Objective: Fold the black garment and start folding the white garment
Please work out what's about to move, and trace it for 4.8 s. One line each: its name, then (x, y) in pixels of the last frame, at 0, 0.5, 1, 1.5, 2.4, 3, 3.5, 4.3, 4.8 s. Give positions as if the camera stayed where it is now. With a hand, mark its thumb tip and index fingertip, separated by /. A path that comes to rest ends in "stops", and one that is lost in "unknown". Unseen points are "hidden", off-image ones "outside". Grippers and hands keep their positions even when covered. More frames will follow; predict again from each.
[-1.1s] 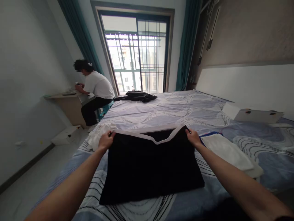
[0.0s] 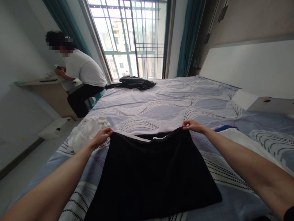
black garment with white trim: (152, 175) (153, 169) (151, 168) (150, 170) (156, 198) (157, 186) (155, 180) (154, 182) (153, 178)
left hand: (116, 132)/(112, 134) (113, 130)/(110, 133) (143, 150)/(142, 140) (109, 187)/(107, 167) outside (96, 182)/(100, 176) (151, 170)/(151, 157) (148, 176)/(148, 160) (124, 177)/(121, 163)
right hand: (182, 130)/(184, 129) (184, 127)/(187, 129) (157, 149)/(158, 139) (186, 161)/(186, 147) outside/(218, 212) (210, 154)/(204, 152) (152, 174)/(151, 158) (152, 173)/(150, 158) (174, 165)/(176, 152)

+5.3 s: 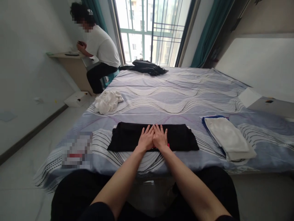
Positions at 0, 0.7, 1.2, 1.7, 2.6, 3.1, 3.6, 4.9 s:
black garment with white trim: (153, 137) (152, 139) (151, 139) (157, 136) (173, 137) (153, 143) (156, 142) (152, 142)
left hand: (154, 138)/(156, 128) (122, 133)/(119, 126) (118, 132)/(112, 136) (108, 127)/(106, 131) (161, 131)/(159, 134) (135, 130)/(133, 127) (151, 135)/(150, 127) (138, 139)/(134, 135)
right hand: (156, 133)/(156, 125) (190, 134)/(193, 130) (125, 155)/(126, 139) (127, 131)/(128, 127) (187, 139)/(188, 138) (170, 136)/(174, 125) (166, 135)/(168, 128) (167, 137)/(174, 134)

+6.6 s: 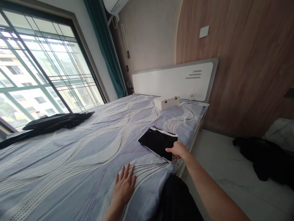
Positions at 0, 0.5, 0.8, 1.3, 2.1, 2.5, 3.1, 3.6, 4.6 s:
left hand: (135, 176)/(134, 165) (127, 197)/(127, 182) outside outside outside outside outside outside outside
right hand: (165, 146)/(169, 146) (150, 143)/(153, 136) (139, 162)/(139, 151) outside outside (124, 198)/(127, 194) (119, 188)/(123, 197) (119, 204)/(118, 197) outside

